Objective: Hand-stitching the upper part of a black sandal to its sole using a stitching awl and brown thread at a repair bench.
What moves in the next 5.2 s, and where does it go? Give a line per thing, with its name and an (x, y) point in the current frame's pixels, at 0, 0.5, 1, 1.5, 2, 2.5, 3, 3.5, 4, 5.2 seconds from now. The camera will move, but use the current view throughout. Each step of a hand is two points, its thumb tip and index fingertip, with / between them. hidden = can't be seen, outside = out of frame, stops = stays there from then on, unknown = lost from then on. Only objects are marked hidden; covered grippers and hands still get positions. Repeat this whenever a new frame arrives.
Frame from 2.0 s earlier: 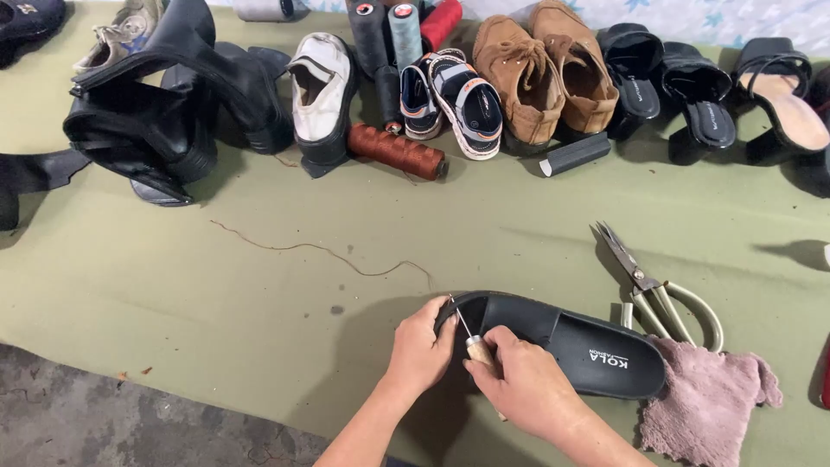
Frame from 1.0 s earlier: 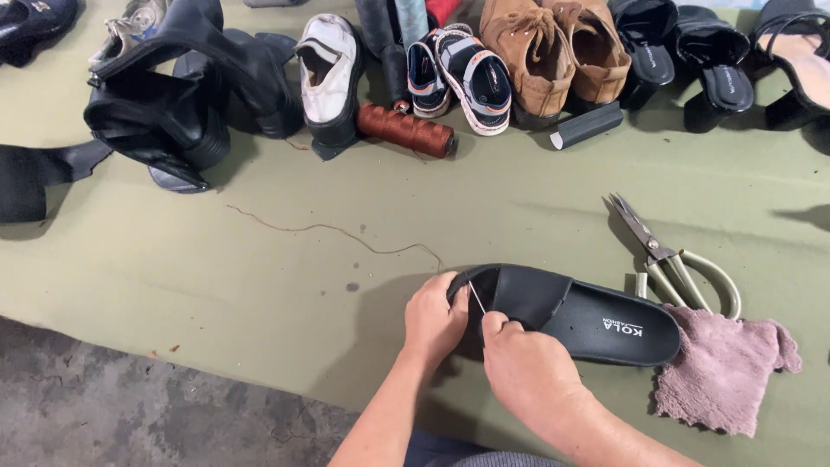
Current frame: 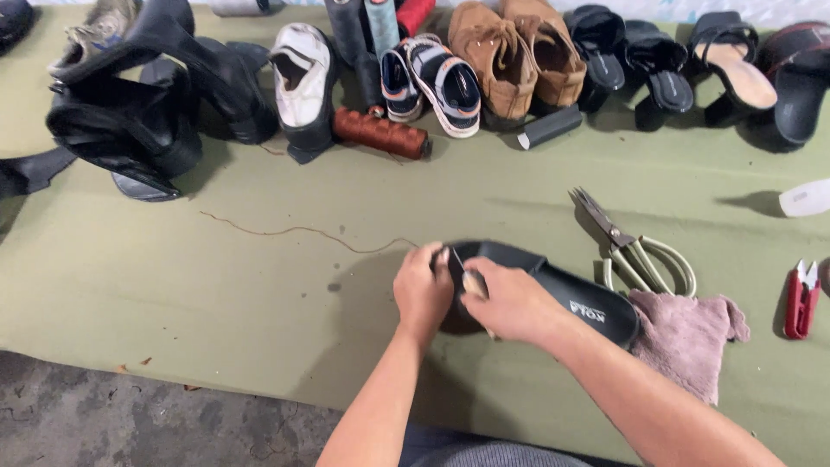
black KOLA slide sandal: (545, 288) (532, 287) (533, 294) (533, 295) (531, 305) (513, 280) (500, 234) (493, 231) (510, 245) (510, 245)
wooden-handled stitching awl: (475, 284) (460, 265) (455, 284) (451, 312) (451, 313) (442, 299) (471, 274) (459, 261) (467, 261) (489, 179)
left hand: (441, 253)/(440, 248) (445, 245)/(439, 241) (446, 243)/(442, 236) (447, 242)/(443, 235) (442, 245)/(440, 235) (437, 258)/(437, 247) (437, 276)/(435, 263) (449, 265)/(448, 259) (441, 273)/(443, 276) (437, 282)/(434, 283)
right hand: (466, 295)/(469, 270) (476, 304)/(466, 272) (468, 289)/(466, 268) (468, 281)/(468, 269) (474, 303)/(467, 277) (477, 322)/(466, 299) (496, 339)/(492, 297) (492, 330)/(488, 291) (495, 328)/(488, 291) (503, 248)/(503, 221)

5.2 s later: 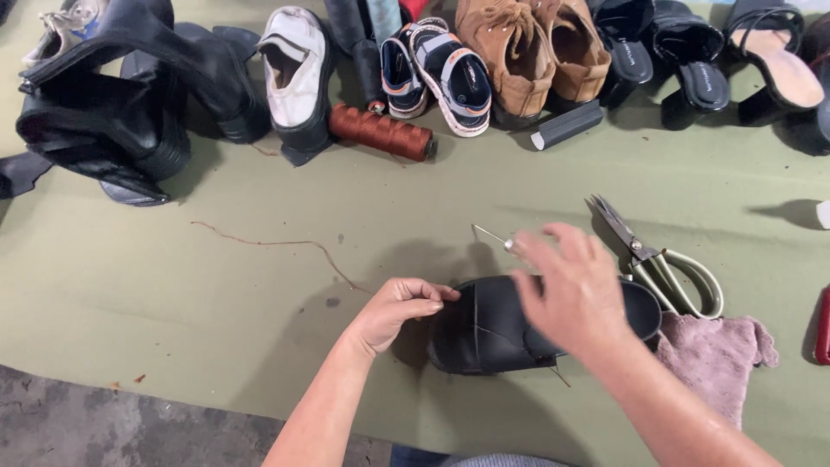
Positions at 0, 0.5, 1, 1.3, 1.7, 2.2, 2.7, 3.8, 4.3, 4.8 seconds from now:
black KOLA slide sandal: (529, 327) (529, 327) (529, 327) (529, 327) (529, 327) (529, 327) (529, 327) (529, 327) (561, 323) (575, 327)
wooden-handled stitching awl: (516, 246) (541, 262) stops
left hand: (444, 306)/(441, 307) (437, 301)/(436, 299) (438, 301)/(437, 300) (439, 301)/(437, 299) (443, 303)/(440, 300) (448, 308)/(443, 305) (443, 307)/(440, 298) (446, 298)/(438, 313) (439, 339)/(432, 347) (428, 286)/(433, 298)
right hand: (518, 271)/(518, 241) (459, 316)/(465, 308) (463, 294)/(469, 301) (469, 321)/(475, 304) (458, 317)/(470, 312) (472, 264)/(457, 285) (510, 246)/(500, 265) (570, 286)/(567, 298) (477, 342)/(481, 335) (484, 331)/(488, 338)

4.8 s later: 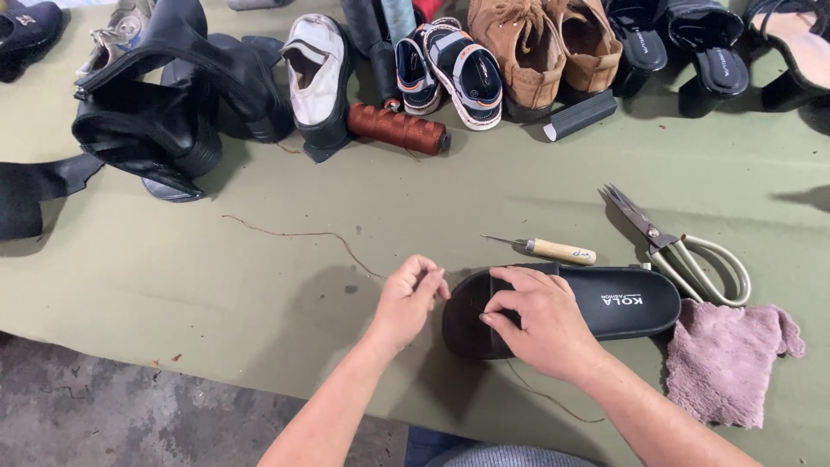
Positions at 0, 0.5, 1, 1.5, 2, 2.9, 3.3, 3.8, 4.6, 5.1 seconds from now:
length of brown thread: (354, 257) (355, 256) (353, 255) (353, 256) (346, 251) (355, 255) (361, 227) (380, 229) (381, 229) (391, 232)
left hand: (436, 273)/(441, 284) (461, 307)/(468, 302) (456, 291)/(470, 296) (457, 288)/(463, 291) (447, 260)/(434, 258) (457, 270)/(455, 281) (408, 233)/(403, 244) (458, 274)/(456, 286) (448, 271)/(450, 283) (428, 279)/(426, 273)
right hand: (491, 316)/(495, 323) (494, 314)/(497, 321) (491, 314)/(492, 321) (491, 320)/(491, 324) (486, 316)/(480, 280) (513, 316)/(508, 337) (508, 320)/(502, 338) (505, 320)/(499, 338) (510, 316)/(507, 335) (546, 239)/(545, 229)

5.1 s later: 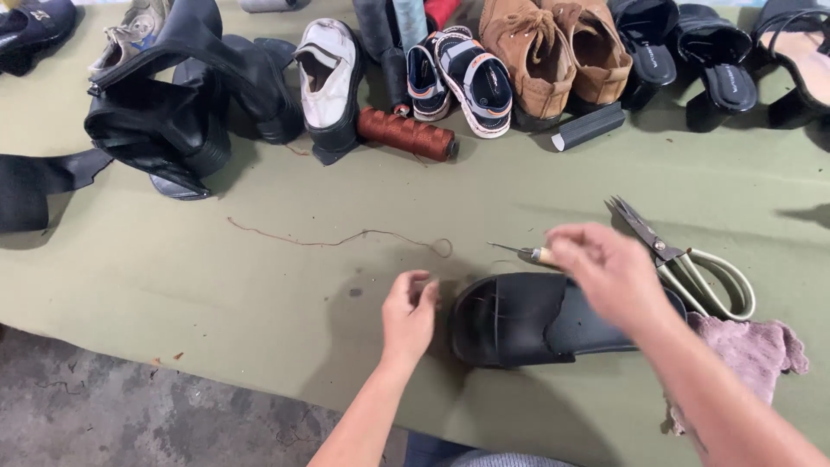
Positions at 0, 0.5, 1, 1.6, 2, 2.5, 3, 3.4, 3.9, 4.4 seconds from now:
wooden-handled stitching awl: (543, 256) (548, 260) (507, 343) (500, 339) (491, 341) (498, 331) (499, 331) (499, 329) (493, 322) (495, 334)
left hand: (433, 285)/(431, 279) (526, 370)/(521, 361) (463, 310)/(467, 289) (461, 307)/(462, 289) (459, 309)/(461, 290) (460, 307)/(461, 290) (461, 306)/(462, 290) (461, 306)/(462, 292) (463, 305)/(461, 292) (466, 320)/(464, 302)
right hand: (554, 249)/(552, 239) (553, 273)/(554, 257) (516, 367)/(510, 322) (514, 365)/(507, 325) (509, 379)/(494, 331) (521, 370)/(508, 321) (517, 372)/(500, 321) (518, 374)/(496, 323) (511, 367)/(491, 320) (510, 384)/(497, 329)

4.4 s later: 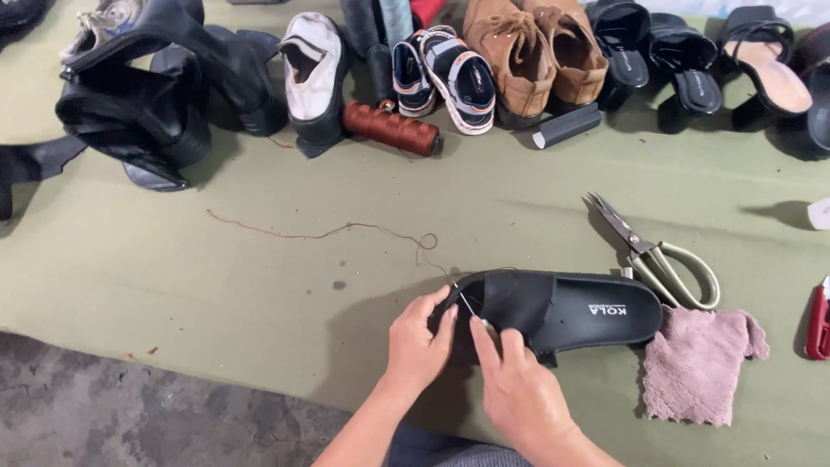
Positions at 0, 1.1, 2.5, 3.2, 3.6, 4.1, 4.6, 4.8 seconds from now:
wooden-handled stitching awl: (480, 323) (489, 346) (491, 354) (488, 346) (488, 344) (489, 339) (487, 342) (480, 343)
length of brown thread: (386, 230) (370, 224) (418, 233) stops
left hand: (451, 310)/(449, 293) (450, 250)/(445, 260) (455, 286)/(430, 307) (467, 272)/(460, 276) (463, 270)/(456, 274) (459, 307)/(446, 255) (454, 297)/(461, 299) (451, 300)/(445, 314)
right hand: (494, 373)/(482, 319) (492, 365)/(506, 347) (491, 380)/(507, 355) (489, 370)/(505, 348) (487, 367)/(504, 347) (488, 362)/(500, 344) (484, 366)/(497, 339) (480, 365)/(483, 312)

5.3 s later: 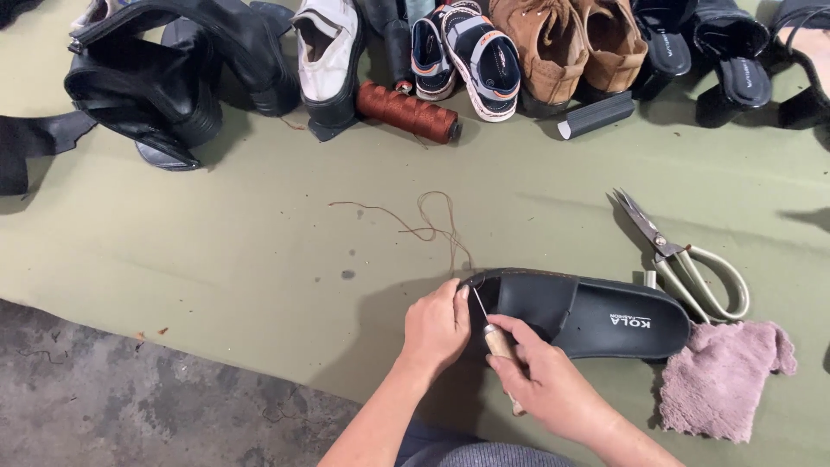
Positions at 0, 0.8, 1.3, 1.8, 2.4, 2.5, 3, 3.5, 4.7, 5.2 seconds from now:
black KOLA slide sandal: (573, 315) (571, 307) (568, 307) (567, 304) (568, 305) (569, 304) (568, 305) (568, 305) (589, 300) (590, 302)
wooden-handled stitching awl: (497, 342) (503, 392) (517, 390) (519, 380) (523, 379) (525, 378) (514, 387) (605, 273) (629, 253) (629, 253)
left hand: (461, 291)/(459, 304) (460, 289)/(461, 276) (476, 311)/(483, 303) (476, 304)/(478, 310) (480, 304)/(480, 311) (474, 302)/(476, 313) (476, 281)/(466, 301) (474, 294)/(472, 294) (480, 295)/(476, 287) (475, 281)/(472, 294)
right hand: (495, 360)/(486, 325) (502, 400)/(498, 355) (518, 416)/(511, 357) (525, 418)/(519, 360) (524, 416)/(517, 358) (525, 414)/(519, 355) (511, 422)/(506, 370) (598, 306)/(604, 258) (508, 286)/(503, 273) (509, 284)/(503, 274)

